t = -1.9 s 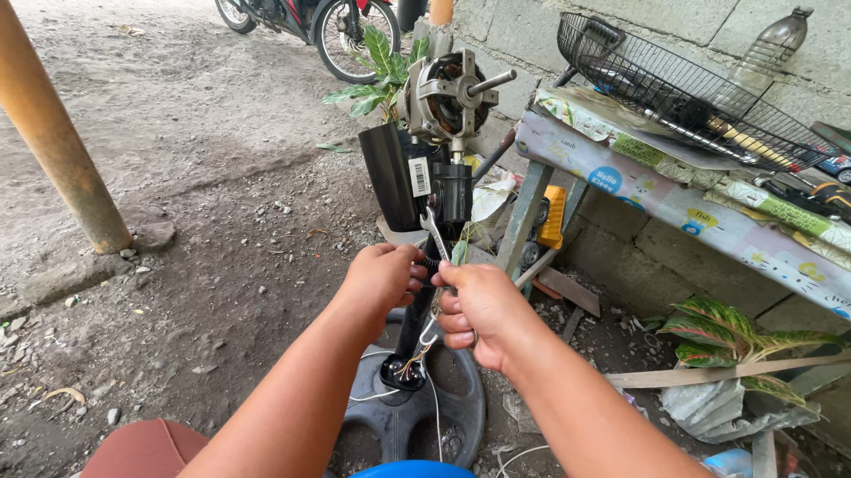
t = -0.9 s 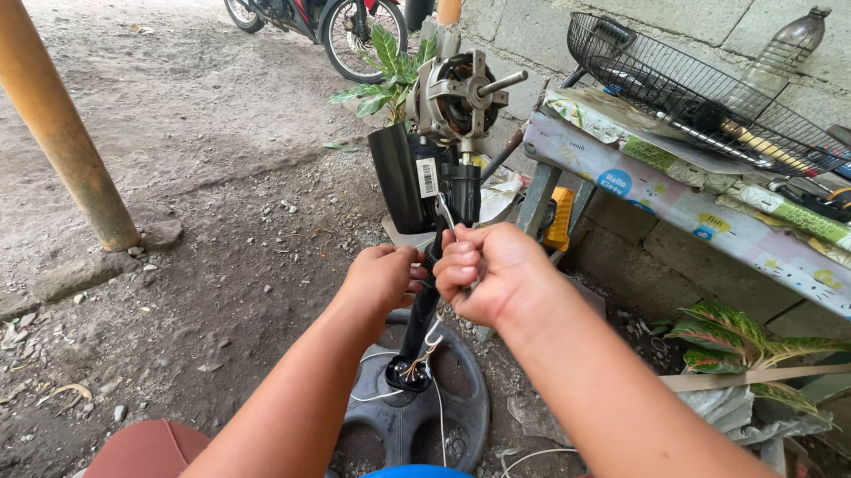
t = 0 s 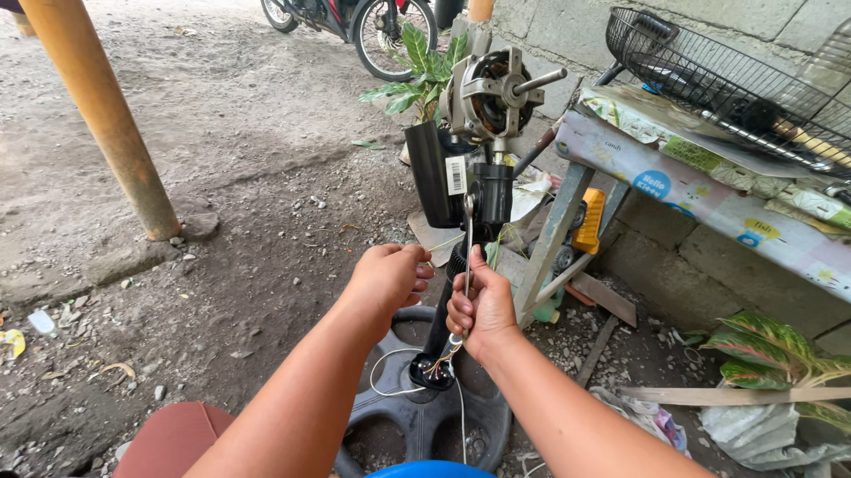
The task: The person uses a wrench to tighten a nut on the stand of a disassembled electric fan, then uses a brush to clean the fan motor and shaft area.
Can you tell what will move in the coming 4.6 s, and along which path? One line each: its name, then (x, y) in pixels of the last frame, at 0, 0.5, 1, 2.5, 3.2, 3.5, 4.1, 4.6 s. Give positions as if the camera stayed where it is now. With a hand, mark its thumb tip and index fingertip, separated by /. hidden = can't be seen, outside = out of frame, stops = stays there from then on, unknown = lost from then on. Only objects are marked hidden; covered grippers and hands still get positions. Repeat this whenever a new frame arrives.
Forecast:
silver combination wrench: (468, 255) (472, 260) (464, 239) (475, 235) (468, 240) (472, 244) (486, 239) (479, 245)
right hand: (480, 244)/(462, 285) (478, 246)/(472, 282) (463, 225)/(463, 238) (467, 221)/(469, 234) (478, 237)/(463, 279) (483, 248)/(472, 293) (482, 220)/(484, 236) (478, 227)/(473, 247)

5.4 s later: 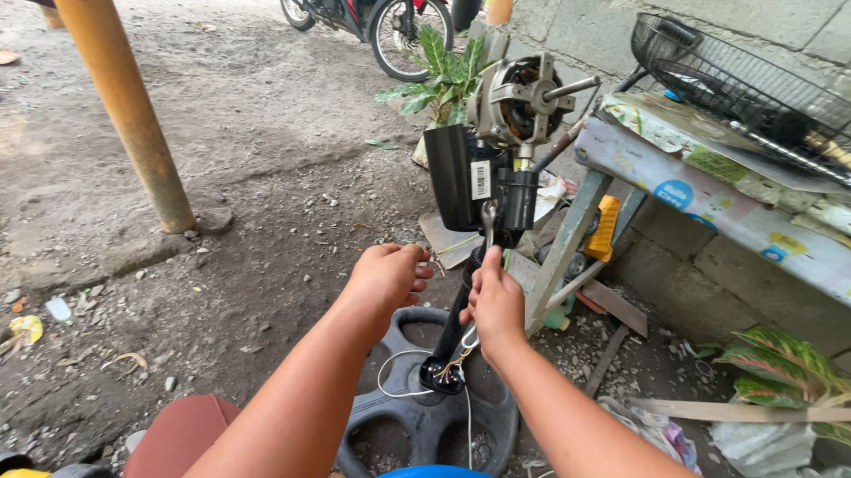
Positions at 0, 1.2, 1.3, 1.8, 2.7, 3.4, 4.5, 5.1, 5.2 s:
silver combination wrench: (488, 244) (495, 260) (502, 256) (490, 252) (505, 254) (503, 243) (503, 240) (478, 249) (479, 255)
left hand: (418, 253)/(430, 260) (448, 254)/(458, 261) (447, 255)/(456, 261) (432, 255)/(443, 262) (448, 254)/(456, 261) (451, 256)/(459, 262) (436, 257)/(448, 264) (443, 258)/(453, 263) (445, 257)/(456, 262)
right hand: (494, 253)/(478, 288) (495, 250)/(493, 256) (500, 245)/(500, 252) (496, 250)/(487, 275) (497, 276)/(500, 299) (504, 250)/(498, 276) (492, 255)/(483, 270) (469, 262)/(457, 274) (473, 272)/(463, 287)

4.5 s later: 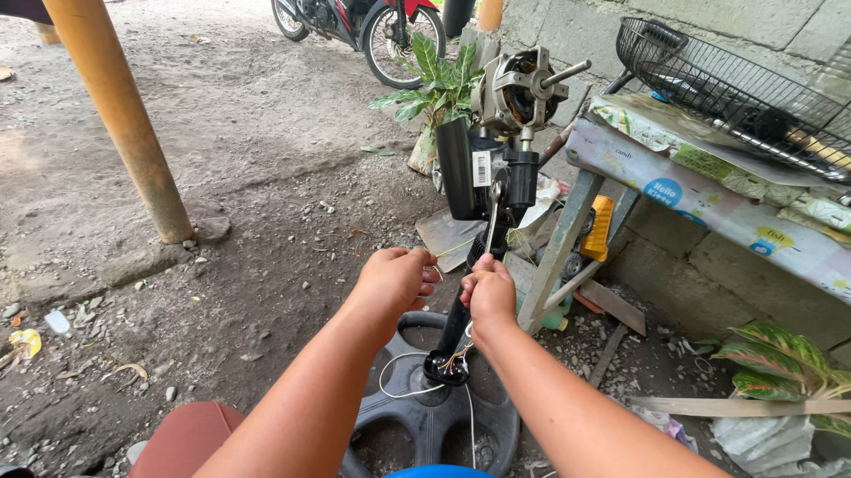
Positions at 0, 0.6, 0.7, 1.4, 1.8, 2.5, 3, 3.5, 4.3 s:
silver combination wrench: (489, 239) (465, 248) (467, 254) (494, 252) (490, 244) (486, 253) (483, 242) (475, 259) (481, 256)
left hand: (424, 258)/(436, 264) (431, 258)/(441, 263) (433, 257)/(444, 262) (447, 257)/(457, 265) (445, 258)/(454, 265) (444, 258)/(453, 266) (441, 258)/(451, 266) (430, 258)/(439, 265) (435, 261)/(443, 265)
right hand: (480, 254)/(472, 269) (457, 261)/(447, 274) (462, 271)/(452, 287) (501, 278)/(507, 280) (487, 265)/(497, 272) (489, 258)/(484, 272) (488, 247)/(482, 262) (485, 257)/(470, 287) (491, 251)/(489, 287)

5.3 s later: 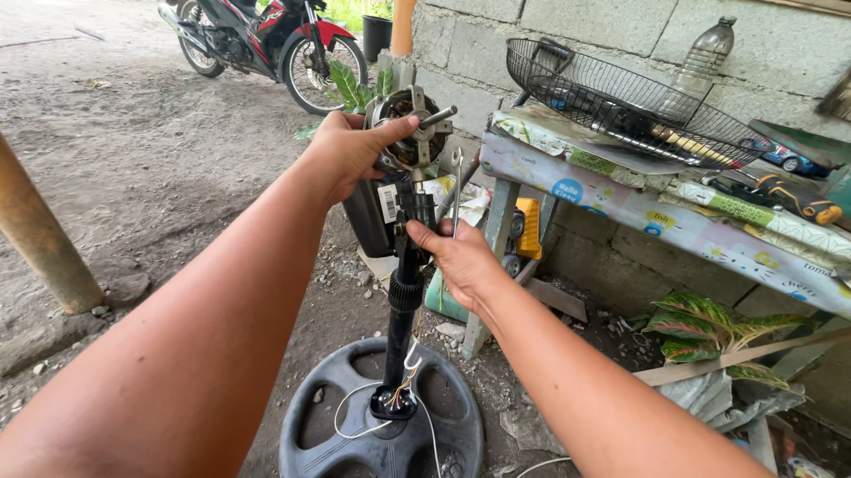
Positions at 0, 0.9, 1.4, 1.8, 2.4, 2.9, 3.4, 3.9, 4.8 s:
silver combination wrench: (456, 206) (476, 254) (414, 282) (418, 268) (416, 275) (398, 308) (424, 284) (417, 271) (399, 301)
disassembled black stand fan: (415, 228) (419, 244) (421, 245) (416, 243) stops
left hand: (413, 119)/(367, 123) (437, 155)/(390, 119) (438, 156)/(389, 119) (437, 154)/(388, 118) (440, 152)/(383, 117) (437, 157)/(385, 123) stops
right hand: (413, 228)/(416, 229) (451, 252)/(447, 268) (422, 296)/(431, 336) (422, 275)/(430, 307) (418, 297)/(415, 335) (404, 326)/(402, 364) (425, 307)/(427, 334) (423, 275)/(423, 294) (411, 314)/(406, 345)

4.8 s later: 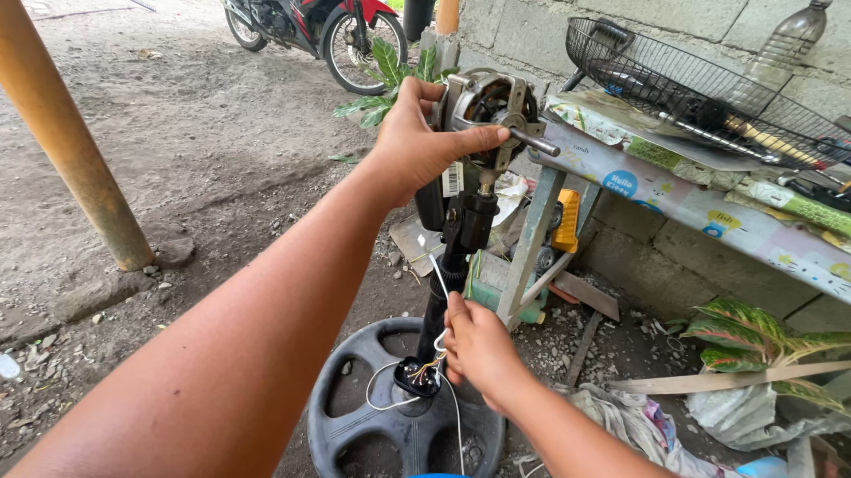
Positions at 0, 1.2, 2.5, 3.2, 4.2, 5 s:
silver combination wrench: (441, 281) (457, 255) (475, 250) (465, 267) (469, 257) (467, 241)
right hand: (453, 296)/(445, 326) (466, 268)/(456, 299) (469, 246)/(482, 254) (472, 273)/(472, 298) (476, 271)/(477, 291) (473, 243)/(477, 261)

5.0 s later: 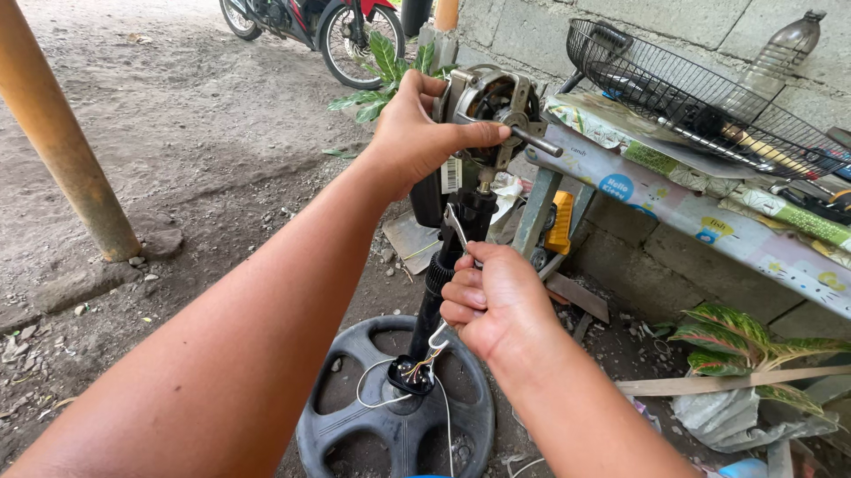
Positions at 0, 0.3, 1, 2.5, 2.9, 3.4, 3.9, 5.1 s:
silver combination wrench: (464, 242) (455, 253) (421, 300) (490, 258) (487, 251) (494, 254) (545, 265) (471, 258)
left hand: (501, 135)/(446, 93) (502, 137)/(450, 95) (496, 137)/(451, 90) (496, 152)/(463, 91) (507, 140)/(459, 75) (502, 136)/(457, 88) (451, 79)/(417, 83) (466, 267)/(444, 224)
right hand: (470, 244)/(474, 262) (465, 267)/(455, 309) (443, 318)/(455, 370) (425, 265)/(455, 268) (424, 264)/(435, 265) (428, 285)/(459, 277) (512, 284)/(512, 293) (477, 269)/(478, 305)

